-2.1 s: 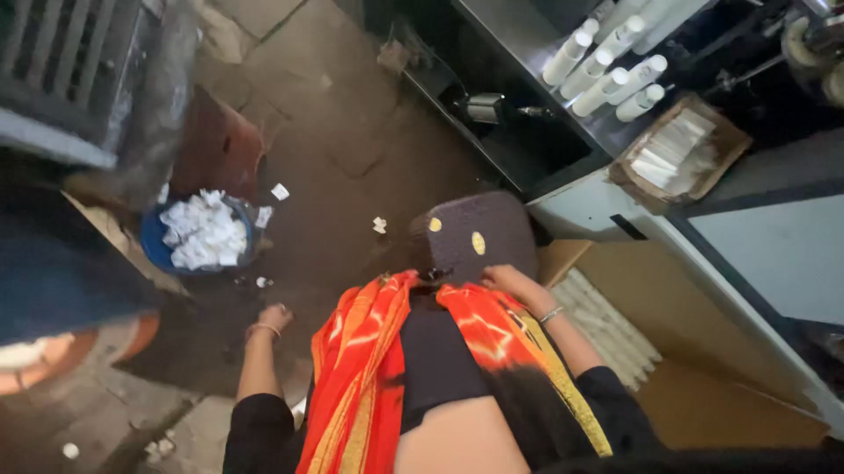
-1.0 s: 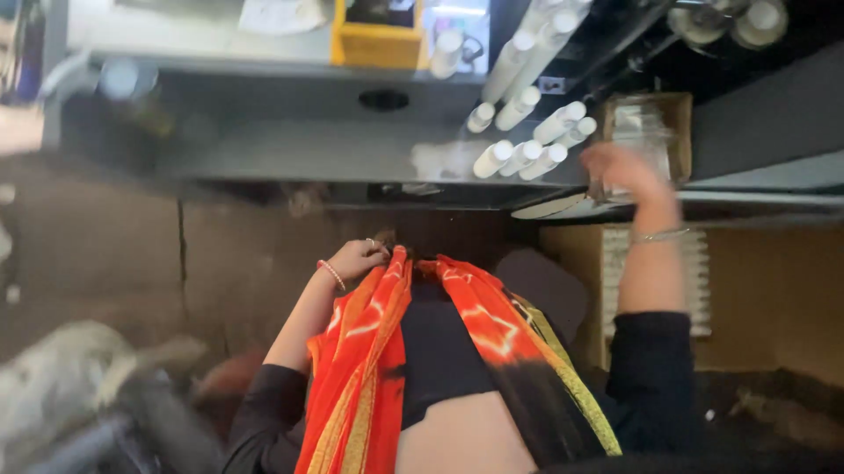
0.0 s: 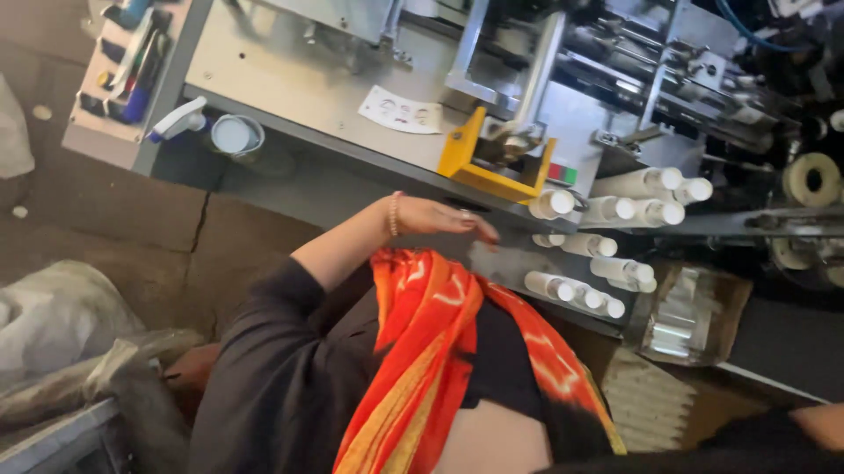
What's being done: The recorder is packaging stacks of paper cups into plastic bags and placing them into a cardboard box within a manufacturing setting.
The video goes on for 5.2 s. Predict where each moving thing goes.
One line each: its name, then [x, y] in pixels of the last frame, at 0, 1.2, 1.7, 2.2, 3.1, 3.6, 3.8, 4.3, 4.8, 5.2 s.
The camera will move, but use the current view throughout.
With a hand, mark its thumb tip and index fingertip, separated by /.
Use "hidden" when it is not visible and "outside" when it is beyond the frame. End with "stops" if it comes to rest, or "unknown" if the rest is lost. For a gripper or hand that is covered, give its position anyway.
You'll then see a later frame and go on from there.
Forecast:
tall stack of white paper cups: hidden [472, 214] [483, 234] [465, 222] [523, 262] [601, 246] [758, 183] [755, 125] [758, 139] [763, 124]
left hand: [470, 229]/[494, 239] [458, 228]/[454, 223] [426, 235]/[431, 232] [458, 304]/[470, 309] [500, 252]/[506, 254] [514, 280]/[516, 279] [521, 287]/[522, 286] [641, 213]/[641, 212] [652, 203]/[654, 198] [647, 200]/[643, 204]
right hand: [783, 225]/[775, 209] [466, 231]/[477, 204] [462, 231]/[470, 212] [459, 235]/[466, 222] [502, 261]/[504, 236] [613, 269]/[609, 248] [702, 231]/[703, 210] [726, 168]/[730, 150] [725, 189]/[735, 160] [734, 174]/[750, 139]

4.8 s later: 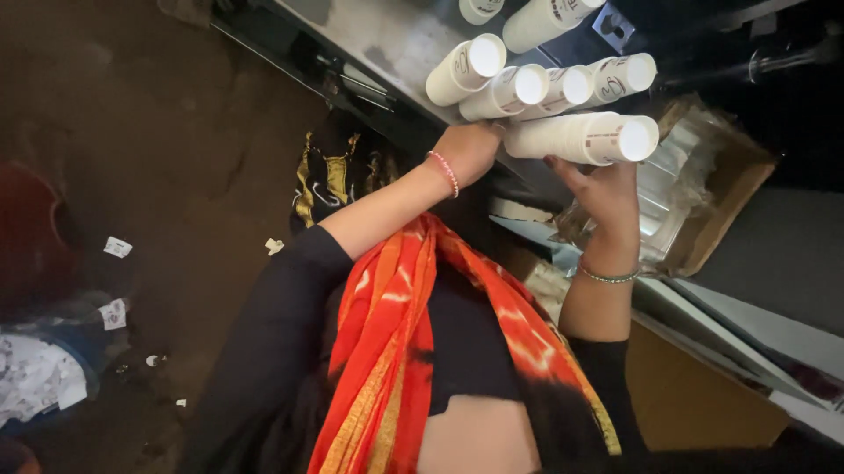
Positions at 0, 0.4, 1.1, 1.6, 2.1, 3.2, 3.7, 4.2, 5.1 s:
tall stack of white paper cups: [580, 138] [590, 125] [548, 103] [662, 59] [568, 134] [562, 116] [571, 106] stops
left hand: [490, 139]/[498, 132] [485, 137]/[483, 137] [514, 123]/[501, 139] [508, 147]/[484, 154] [527, 159]/[525, 128] [522, 138]/[508, 145] [476, 170]/[453, 180] [487, 171]/[475, 180] [550, 202]/[539, 198]
right hand: [549, 161]/[574, 129] [561, 150]/[596, 112] [533, 127]/[555, 89] [624, 76]/[660, 52] [557, 172]/[582, 105] [544, 138]/[583, 95] [587, 100]/[603, 85] [659, 122]/[659, 116] [629, 173]/[637, 178]

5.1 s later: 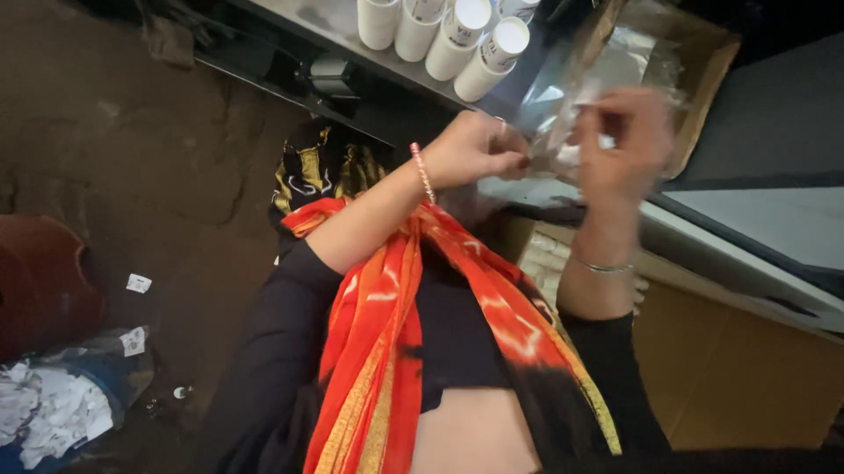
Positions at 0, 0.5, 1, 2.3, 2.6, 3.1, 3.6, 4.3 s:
tall stack of white paper cups: [491, 59] [491, 59] [491, 59] [478, 185] [459, 176] [460, 181] [457, 175] [455, 171]
clear plastic bag: [561, 125] [565, 171] [510, 190] [482, 182] [459, 180] [453, 190] [451, 187] [451, 182]
left hand: [522, 158]/[512, 156] [487, 145]/[503, 132] [487, 163]/[484, 175] [486, 144]/[497, 127] [489, 175]/[497, 113] [480, 166]/[498, 118] [479, 157]/[492, 110] [477, 147]/[486, 101]
right hand: [593, 104]/[600, 106] [580, 138]/[576, 132] [508, 158]/[515, 163] [538, 108]/[537, 103] [508, 151]/[502, 142] [508, 152]/[507, 146] [495, 159]/[501, 135] [485, 166]/[498, 122]

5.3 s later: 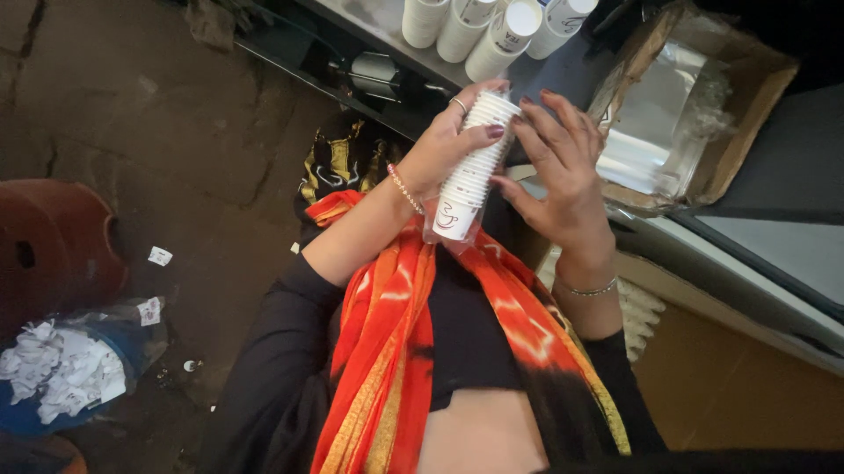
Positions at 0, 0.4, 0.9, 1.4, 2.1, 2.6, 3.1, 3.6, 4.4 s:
tall stack of white paper cups: [473, 166] [474, 163] [472, 151] [826, 366] hidden hidden hidden hidden hidden
stack of white paper cups: [502, 41] [502, 41] [502, 41] [502, 41] [478, 69] [495, 65] [530, 58] stops
clear plastic bag: [471, 171] [472, 168] [471, 156] [826, 366] hidden hidden hidden hidden hidden
left hand: [497, 135]/[506, 84] [495, 130]/[500, 82] [491, 120]/[489, 76] [497, 89]/[508, 62] [481, 33]/[477, 25] [511, 63]/[511, 56] [499, 56]/[493, 55] [493, 109]/[491, 102] [564, 85]/[564, 78]
right hand: [495, 177]/[515, 124] [489, 185]/[505, 129] [493, 184]/[507, 136] [609, 150]/[603, 136] [472, 103]/[486, 74] [530, 4]/outside [561, 74]/[577, 62] [615, 77]/[614, 71] [668, 91]/[665, 84]

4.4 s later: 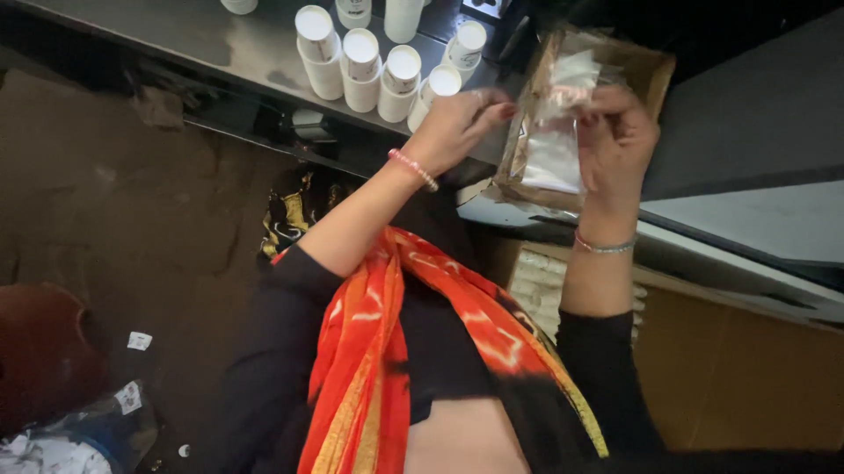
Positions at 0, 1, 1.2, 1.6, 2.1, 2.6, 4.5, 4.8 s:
stack of white paper cups: [435, 95] [435, 95] [435, 95] [435, 95] [462, 129] [449, 193] hidden hidden
stack of white paper cups: hidden hidden hidden hidden [441, 12] hidden hidden [471, 82]
clear plastic bag: [564, 112] [528, 195] [525, 215] [540, 242] [498, 112] [440, 200] hidden hidden
clear plastic bag: hidden hidden hidden hidden hidden hidden [463, 256] [454, 241]
left hand: [502, 115]/[503, 110] [477, 167]/[480, 153] [469, 166]/[476, 155] [489, 203]/[481, 196] [431, 134]/[435, 135] [445, 137]/[454, 126] [482, 200]/[460, 201] [459, 195]/[454, 193]
right hand: [586, 111]/[582, 106] [487, 166]/[483, 148] [504, 169]/[499, 162] [478, 150]/[486, 154] [479, 121]/[482, 104] [470, 143]/[473, 138] unknown

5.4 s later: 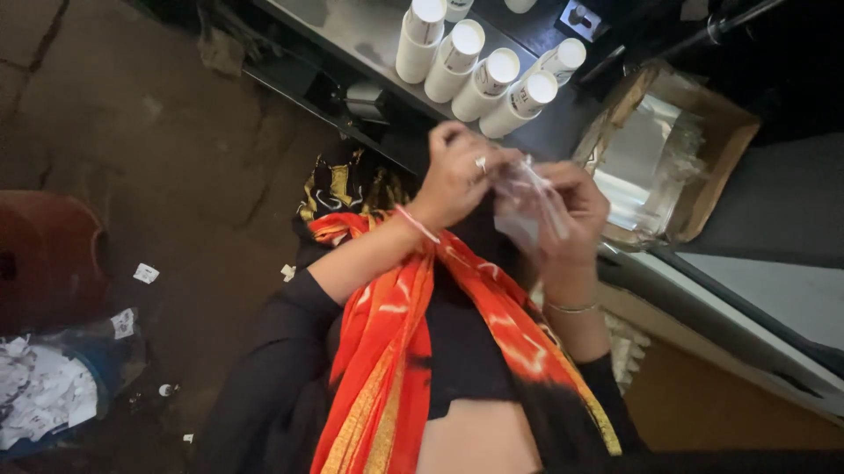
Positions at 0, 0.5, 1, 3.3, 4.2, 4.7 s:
stack of white paper cups: [517, 105] [517, 105] [515, 144] hidden hidden hidden
clear plastic bag: [530, 204] [501, 228] [594, 122] hidden hidden hidden
left hand: [502, 178]/[515, 162] [509, 201]/[496, 200] [494, 133]/[496, 138] [496, 140]/[496, 138] [462, 136]/[448, 133] [449, 111]/[422, 72]
right hand: [532, 182]/[530, 182] [508, 167]/[516, 172] [543, 119]/[540, 115] unknown

